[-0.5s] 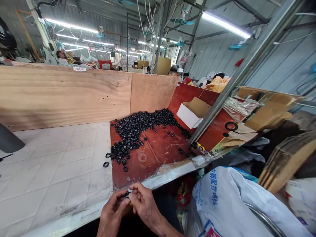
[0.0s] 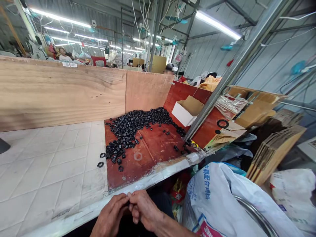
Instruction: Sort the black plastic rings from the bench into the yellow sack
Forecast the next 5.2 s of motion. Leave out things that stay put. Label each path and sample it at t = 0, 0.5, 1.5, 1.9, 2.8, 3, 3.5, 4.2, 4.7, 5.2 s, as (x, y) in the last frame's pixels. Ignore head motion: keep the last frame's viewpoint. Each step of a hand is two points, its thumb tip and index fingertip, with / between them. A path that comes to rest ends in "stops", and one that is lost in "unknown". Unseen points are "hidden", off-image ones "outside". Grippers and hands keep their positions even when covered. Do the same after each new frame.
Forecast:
pile of black plastic rings: (124, 130) (124, 130) (124, 130) (127, 131) (118, 146) (118, 148) (120, 153) stops
left hand: (124, 209)/(129, 200) (124, 212)/(131, 202) (114, 185)/(114, 181) (112, 182)/(112, 184) (109, 167)/(98, 154) (103, 150)/(100, 144) (108, 153)/(109, 149) (115, 181)/(115, 181) (111, 185)/(112, 186) (118, 192)/(118, 187)
right hand: (126, 192)/(129, 202) (130, 202)/(132, 208) (144, 130)/(149, 125) (137, 124)/(139, 123) (123, 142)/(122, 139) (123, 143)/(122, 140) (119, 147)/(116, 144) (130, 175)/(127, 171) (130, 177)/(129, 177) (134, 180)/(128, 177)

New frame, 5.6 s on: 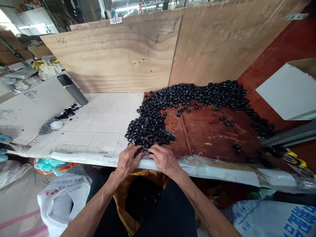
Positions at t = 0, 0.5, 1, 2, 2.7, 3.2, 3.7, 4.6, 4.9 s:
black plastic ring: (147, 153) (146, 148) (141, 147) (137, 150) (138, 161) (136, 168) (138, 172) (141, 177) (139, 177)
left hand: (141, 152)/(142, 147) (138, 153)/(141, 147) (140, 155)/(138, 146) (138, 153)/(139, 148) (137, 166)/(136, 162) (136, 173)/(136, 169) (138, 176)/(136, 171) (140, 181)/(139, 176) (138, 180)/(138, 175)
right hand: (151, 154)/(147, 153) (151, 149)/(148, 146) (143, 148)/(141, 146) (140, 150)/(138, 151) (142, 163)/(139, 160) (140, 167)/(139, 173) (143, 173)/(137, 171) (145, 179)/(145, 181) (143, 182)/(139, 175)

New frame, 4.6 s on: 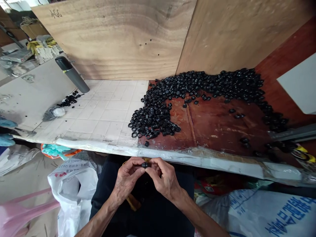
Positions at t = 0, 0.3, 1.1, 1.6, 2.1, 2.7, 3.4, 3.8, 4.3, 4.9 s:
left hand: (144, 169)/(143, 164) (142, 168)/(142, 163) (137, 164)/(137, 159) (136, 140)/(135, 133) (147, 142)/(142, 136) (147, 145)/(147, 139) (146, 143)/(147, 137) (148, 144)/(147, 138) (146, 141)/(147, 136) (144, 142)/(144, 138)
right hand: (149, 167)/(149, 169) (147, 170)/(143, 163) (149, 154)/(148, 153) (148, 139)/(150, 141) (150, 140)/(148, 137) (152, 139)/(152, 136) (149, 138)/(147, 141) (149, 139)/(150, 142) (147, 142)/(148, 139) (149, 141)/(148, 142)

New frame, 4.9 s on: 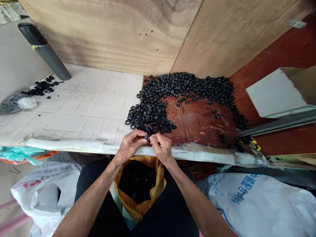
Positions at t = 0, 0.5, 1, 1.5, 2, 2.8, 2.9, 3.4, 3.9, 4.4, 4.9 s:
black plastic ring: (148, 138) (146, 150) (147, 168) hidden hidden hidden hidden hidden hidden hidden hidden
black plastic ring: hidden hidden hidden hidden (158, 137) (146, 134) (145, 134) (144, 136) (145, 135) (145, 137) (145, 150)
left hand: (147, 141)/(147, 136) (145, 154)/(144, 151) (140, 171)/(150, 170) (146, 148)/(146, 147) (144, 139)/(146, 137) (143, 136)/(143, 132) (143, 137)/(143, 132) (145, 138)/(145, 135) (144, 138)/(144, 134) (144, 139)/(145, 136) (144, 154)/(146, 149)
right hand: (151, 139)/(149, 140) (148, 153)/(146, 153) (145, 162)/(149, 170) (162, 145)/(160, 147) (159, 138)/(157, 138) (147, 137)/(148, 134) (147, 137)/(147, 133) (146, 135)/(147, 141) (148, 136)/(147, 139) (147, 141)/(146, 137) (146, 153)/(145, 151)

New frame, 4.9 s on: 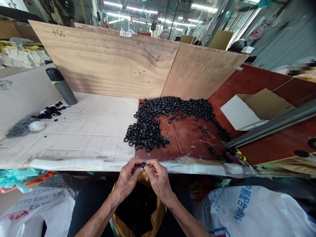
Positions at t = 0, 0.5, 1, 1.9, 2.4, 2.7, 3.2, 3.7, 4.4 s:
black plastic ring: hidden hidden (155, 150) (149, 149) (149, 150) (150, 151) (150, 149) (150, 160) (150, 169)
left hand: (143, 168)/(144, 164) (147, 152)/(149, 149) (148, 151)/(148, 145) (149, 152)/(150, 150) (150, 152)/(149, 149) (150, 153)/(150, 150) (149, 152)/(149, 149) (150, 162)/(152, 158) (148, 172)/(150, 167)
right hand: (145, 167)/(144, 166) (159, 149)/(156, 144) (155, 150)/(154, 149) (152, 151)/(151, 148) (153, 153)/(149, 150) (153, 151)/(152, 146) (152, 152)/(151, 154) (153, 157)/(153, 166) (152, 169)/(152, 171)

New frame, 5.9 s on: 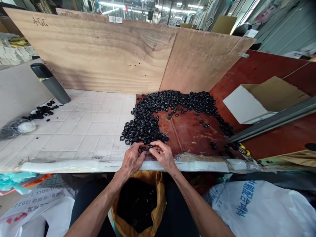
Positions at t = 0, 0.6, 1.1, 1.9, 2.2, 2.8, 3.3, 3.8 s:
black plastic ring: (150, 147) (144, 150) (144, 151) (146, 157) (146, 163) (149, 180) (144, 183) hidden
left hand: (143, 152)/(144, 145) (144, 153)/(146, 149) (144, 154)/(146, 149) (145, 159)/(147, 155) (148, 167)/(149, 163) (143, 183)/(152, 177) (141, 186)/(146, 179) (135, 148)/(130, 145)
right hand: (151, 150)/(151, 146) (146, 150)/(146, 152) (149, 149)/(147, 153) (150, 160)/(147, 156) (149, 166)/(147, 163) (148, 171)/(150, 183) (146, 180)/(147, 185) (159, 145)/(164, 142)

